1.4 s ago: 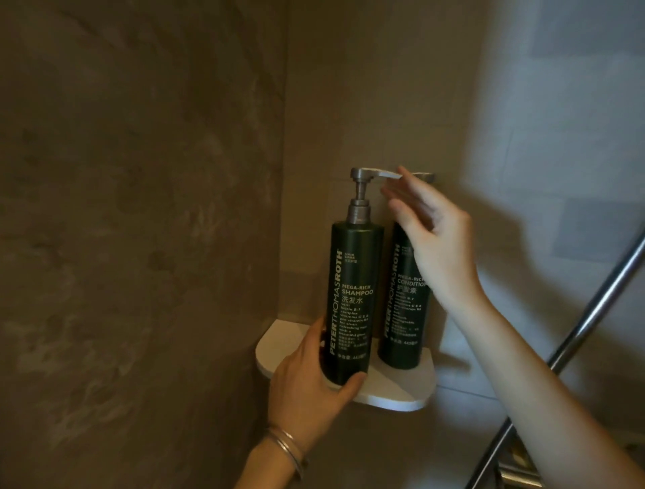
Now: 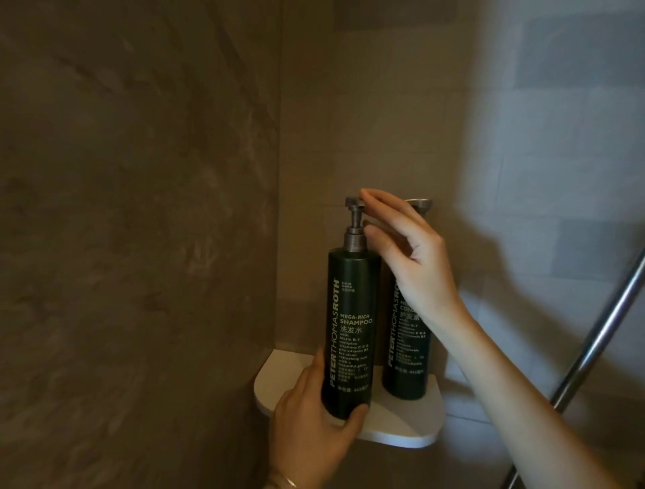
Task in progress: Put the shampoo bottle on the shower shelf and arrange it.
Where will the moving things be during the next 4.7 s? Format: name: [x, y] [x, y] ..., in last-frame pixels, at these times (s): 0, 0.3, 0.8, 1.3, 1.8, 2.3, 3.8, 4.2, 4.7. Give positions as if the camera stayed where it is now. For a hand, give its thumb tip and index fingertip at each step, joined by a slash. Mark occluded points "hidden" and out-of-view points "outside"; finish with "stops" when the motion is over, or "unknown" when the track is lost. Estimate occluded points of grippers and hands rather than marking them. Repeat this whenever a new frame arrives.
green shampoo pump bottle: [351, 321] [349, 320] [321, 312] [287, 295] stops
green conditioner pump bottle: [410, 315] [410, 315] [410, 315] [410, 315] [410, 315] [410, 315] [387, 312] stops
left hand: [375, 408]/[326, 339] [368, 405]/[331, 343] [309, 429]/[300, 391] [294, 437]/[299, 393] [303, 430]/[302, 389] [352, 394]/[343, 351] [412, 378]/[356, 317] [413, 383]/[358, 321] [408, 383]/[356, 315]
right hand: [365, 229]/[363, 191] [360, 274]/[382, 213] [320, 344]/[341, 282] [288, 320]/[308, 272] [285, 319]/[306, 270] [366, 281]/[374, 244] [393, 205]/[384, 194] [389, 217]/[391, 192] [393, 231]/[410, 190]

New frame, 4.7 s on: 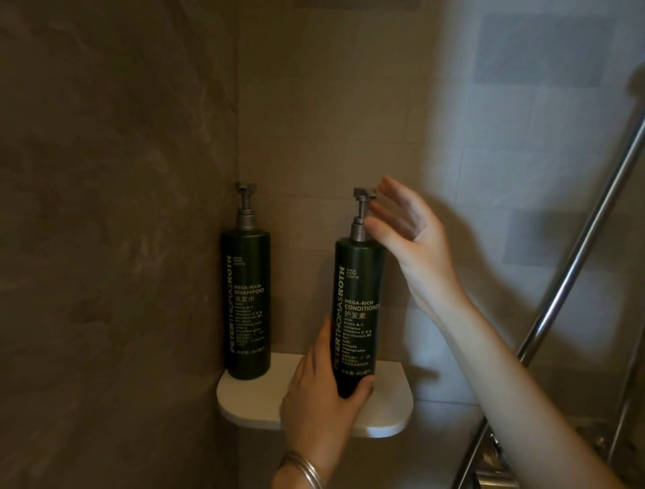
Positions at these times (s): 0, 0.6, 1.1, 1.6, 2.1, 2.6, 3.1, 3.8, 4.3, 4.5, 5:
green conditioner pump bottle: [357, 307] [350, 308] [312, 296] [294, 295] stops
left hand: [378, 374]/[325, 309] [313, 379]/[300, 328] [283, 370]/[240, 322] [281, 369]/[239, 322] [276, 329]/[244, 281] [278, 347]/[249, 289] [282, 378]/[251, 316] [274, 384]/[251, 327] [313, 398]/[311, 354] [316, 402]/[313, 357] [314, 402]/[311, 361]
right hand: [363, 223]/[379, 180] [353, 346]/[362, 305] [314, 329]/[323, 294] [290, 327]/[303, 288] [303, 223]/[313, 181] [254, 189]/[230, 176] [248, 192]/[233, 185] [275, 173]/[257, 155] [307, 233]/[292, 183] [305, 253]/[294, 183] [297, 253]/[291, 177]

